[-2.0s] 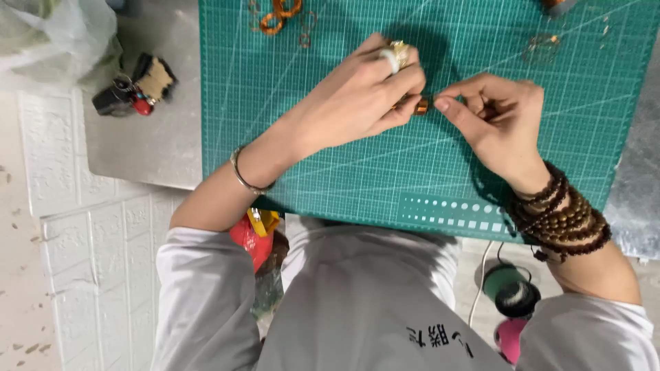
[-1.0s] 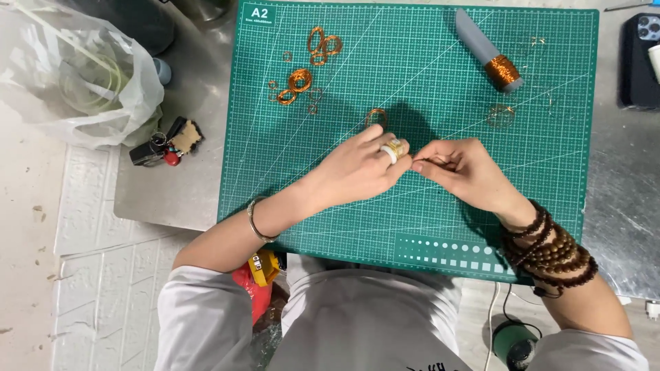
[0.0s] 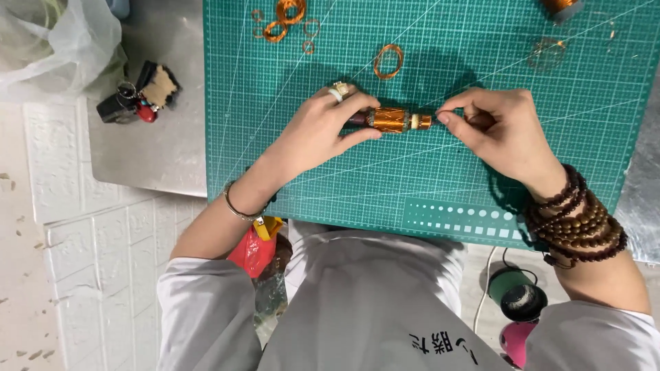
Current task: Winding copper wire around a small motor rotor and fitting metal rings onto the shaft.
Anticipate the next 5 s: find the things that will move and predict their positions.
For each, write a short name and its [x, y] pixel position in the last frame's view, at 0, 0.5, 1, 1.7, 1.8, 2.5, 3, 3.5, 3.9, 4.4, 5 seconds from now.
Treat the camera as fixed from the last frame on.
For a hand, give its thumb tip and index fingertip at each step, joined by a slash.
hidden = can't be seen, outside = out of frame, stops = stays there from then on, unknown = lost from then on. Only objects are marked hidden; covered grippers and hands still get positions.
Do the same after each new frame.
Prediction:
left hand: [379, 136]/[375, 106] [377, 140]/[373, 113] [378, 140]/[375, 112] [376, 130]/[377, 111] [376, 130]/[377, 112] [376, 128]/[380, 110] [373, 127]/[380, 110] [372, 127]/[380, 109] [364, 124]/[380, 109] [366, 123]/[381, 109] [374, 132]/[381, 114]
right hand: [439, 118]/[439, 114] [431, 124]/[429, 121] [405, 125]/[401, 119] [410, 125]/[407, 118] [412, 125]/[409, 119] [410, 127]/[412, 124] [411, 124]/[414, 122] [411, 124]/[414, 125] [411, 123]/[414, 123] [414, 121]/[417, 120] [412, 121]/[411, 122]

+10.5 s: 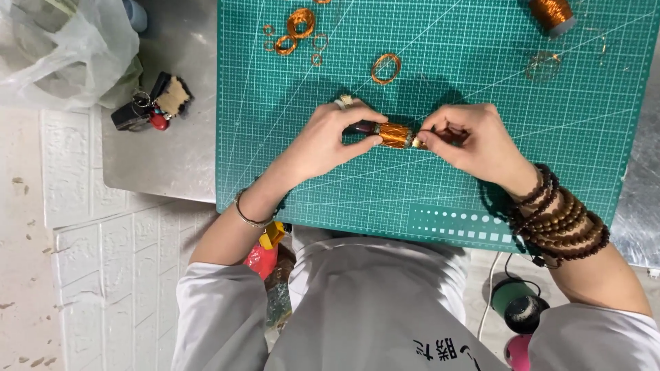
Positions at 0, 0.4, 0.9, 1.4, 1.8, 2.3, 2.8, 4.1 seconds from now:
right hand: [422, 136]/[419, 134] [423, 134]/[420, 134] [423, 135]/[419, 133] [417, 140]/[413, 136] [417, 147]/[419, 148] [433, 142]/[440, 148] [438, 142]/[445, 148] [431, 137]/[427, 135]

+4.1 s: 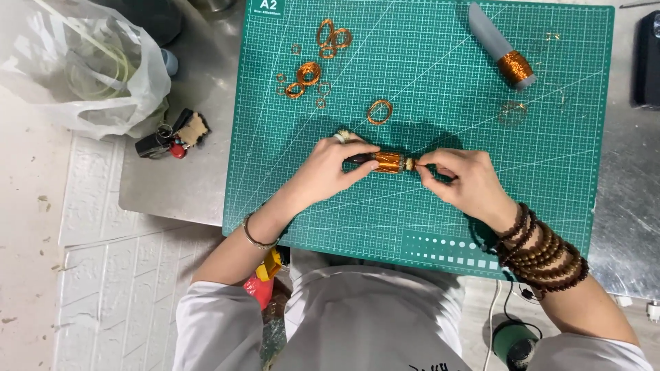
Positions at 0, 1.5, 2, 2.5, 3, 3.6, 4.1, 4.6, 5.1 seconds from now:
right hand: [419, 168]/[415, 166] [420, 170]/[424, 176] [418, 170]/[416, 167] [412, 170]/[416, 174] [415, 168]/[413, 168] [415, 168]/[416, 170] [411, 165]/[411, 169] stops

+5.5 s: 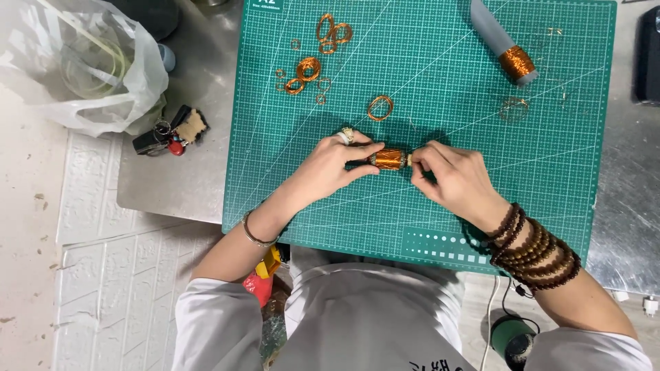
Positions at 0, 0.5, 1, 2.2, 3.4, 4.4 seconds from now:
left hand: [378, 172]/[379, 149] [378, 171]/[378, 147] [374, 169]/[376, 148] [373, 169]/[376, 148] [367, 160]/[365, 163] [327, 153]/[325, 159]
right hand: [414, 160]/[414, 163] [418, 159]/[416, 161] [410, 158]/[412, 164] [415, 159]/[413, 161] [425, 155]/[424, 157] [457, 158]/[464, 151]

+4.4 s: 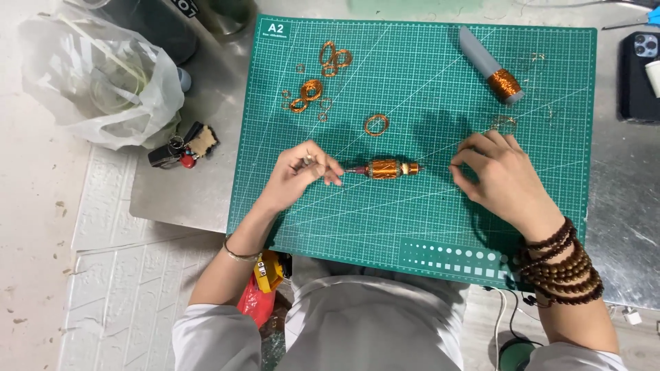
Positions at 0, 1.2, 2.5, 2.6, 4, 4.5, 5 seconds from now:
ring-shaped coil of copper wire: [376, 125] [396, 150] [479, 176] [476, 176] hidden [490, 169] hidden
left hand: [327, 164]/[325, 171] [321, 167]/[319, 170] [296, 154]/[292, 161] [291, 153]/[288, 159] [153, 139]/[145, 141] [24, 135]/[45, 148] [7, 135]/[19, 147]
right hand: [450, 172]/[457, 165] [493, 168]/[516, 158] [562, 152]/[554, 136] [557, 150]/[550, 134] [559, 153]/[558, 140] [485, 175]/[488, 153] [470, 184]/[477, 159]

